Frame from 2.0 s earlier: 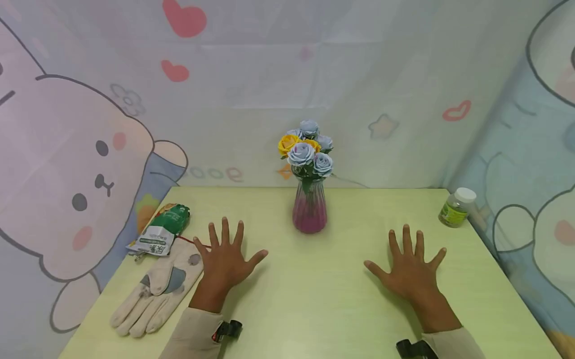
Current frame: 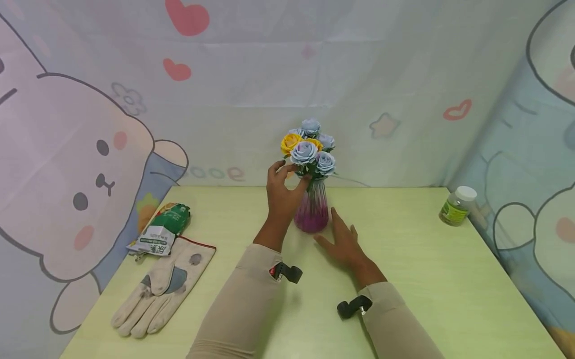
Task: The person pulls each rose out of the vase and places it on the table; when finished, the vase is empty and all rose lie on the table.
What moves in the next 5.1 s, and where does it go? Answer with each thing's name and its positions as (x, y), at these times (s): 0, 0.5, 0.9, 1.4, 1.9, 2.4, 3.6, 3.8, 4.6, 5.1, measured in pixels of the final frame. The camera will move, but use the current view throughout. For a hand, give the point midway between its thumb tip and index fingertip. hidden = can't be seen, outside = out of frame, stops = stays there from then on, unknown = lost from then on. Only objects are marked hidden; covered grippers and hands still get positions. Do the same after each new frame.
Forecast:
light blue rose: (304, 154) (304, 154) (304, 154) (305, 154) (300, 152) (287, 147) (260, 142) (258, 148) (242, 145) (216, 148)
left hand: (303, 173) (301, 172) (303, 171) (302, 168) (301, 164) (290, 154) (285, 161) (289, 164) (285, 159) (271, 156)

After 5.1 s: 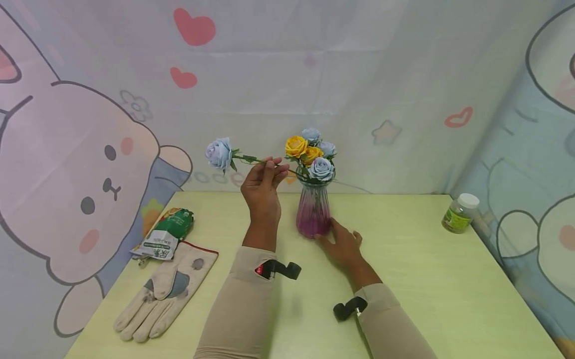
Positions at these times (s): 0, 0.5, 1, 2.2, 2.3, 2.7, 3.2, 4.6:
light blue rose: (219, 154) (192, 161) (166, 163) (233, 161) (237, 165) (253, 176) (262, 185) (267, 199)
left hand: (273, 161) (254, 161) (234, 161) (252, 199) (254, 203) (261, 212) (263, 218) (264, 221)

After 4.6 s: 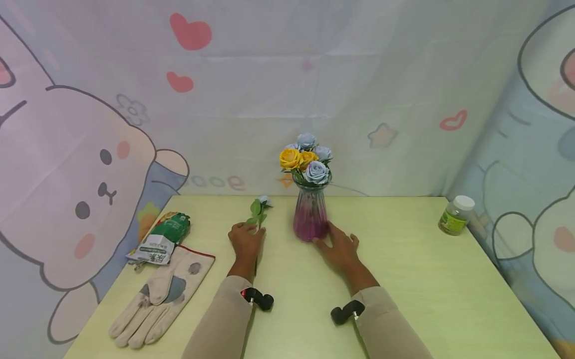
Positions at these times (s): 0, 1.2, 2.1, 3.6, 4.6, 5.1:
yellow rose: (290, 160) (290, 160) (291, 159) (274, 151) (272, 149) (268, 146)
left hand: (261, 224) (286, 190) (296, 183) (290, 172) stops

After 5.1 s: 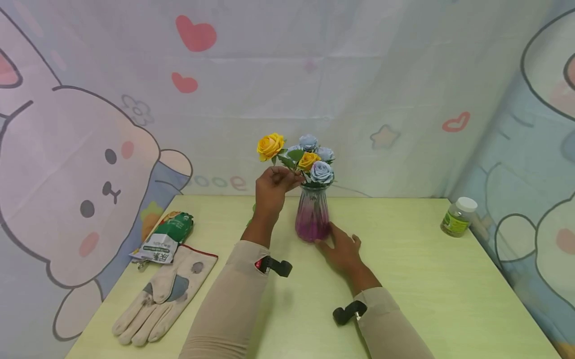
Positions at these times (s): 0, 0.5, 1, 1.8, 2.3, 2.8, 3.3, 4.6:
yellow rose: (270, 147) (262, 143) (248, 131) (218, 121) (200, 118) (217, 138) (246, 152) (279, 189)
left hand: (291, 175) (293, 172) (287, 165) (270, 153) (256, 150) (260, 169) (269, 193) (281, 225)

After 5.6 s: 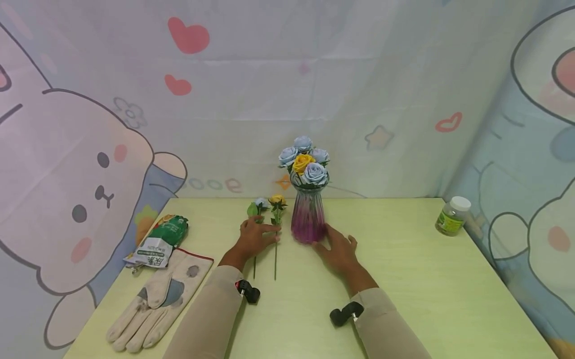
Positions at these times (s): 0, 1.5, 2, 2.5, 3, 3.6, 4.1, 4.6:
light blue rose: (314, 175) (314, 175) (314, 175) (314, 175) (314, 175) (315, 173) (319, 165) (330, 156)
left hand: (278, 230) (286, 206) (295, 201) (298, 203) (303, 205) stops
right hand: (315, 229) (316, 228) (321, 216) (325, 196) (319, 185) (313, 185) (314, 178) (319, 170)

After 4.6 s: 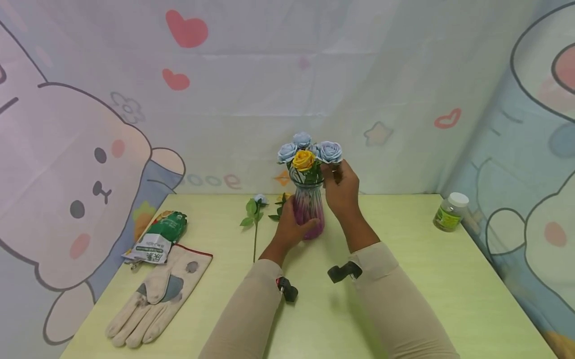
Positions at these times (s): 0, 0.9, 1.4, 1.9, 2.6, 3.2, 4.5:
light blue rose: (330, 153) (352, 152) (366, 146) (371, 145) (408, 133) (443, 155) (363, 183)
right hand: (319, 167) (329, 167) (327, 173) (325, 168) (347, 154) (380, 158) (341, 210)

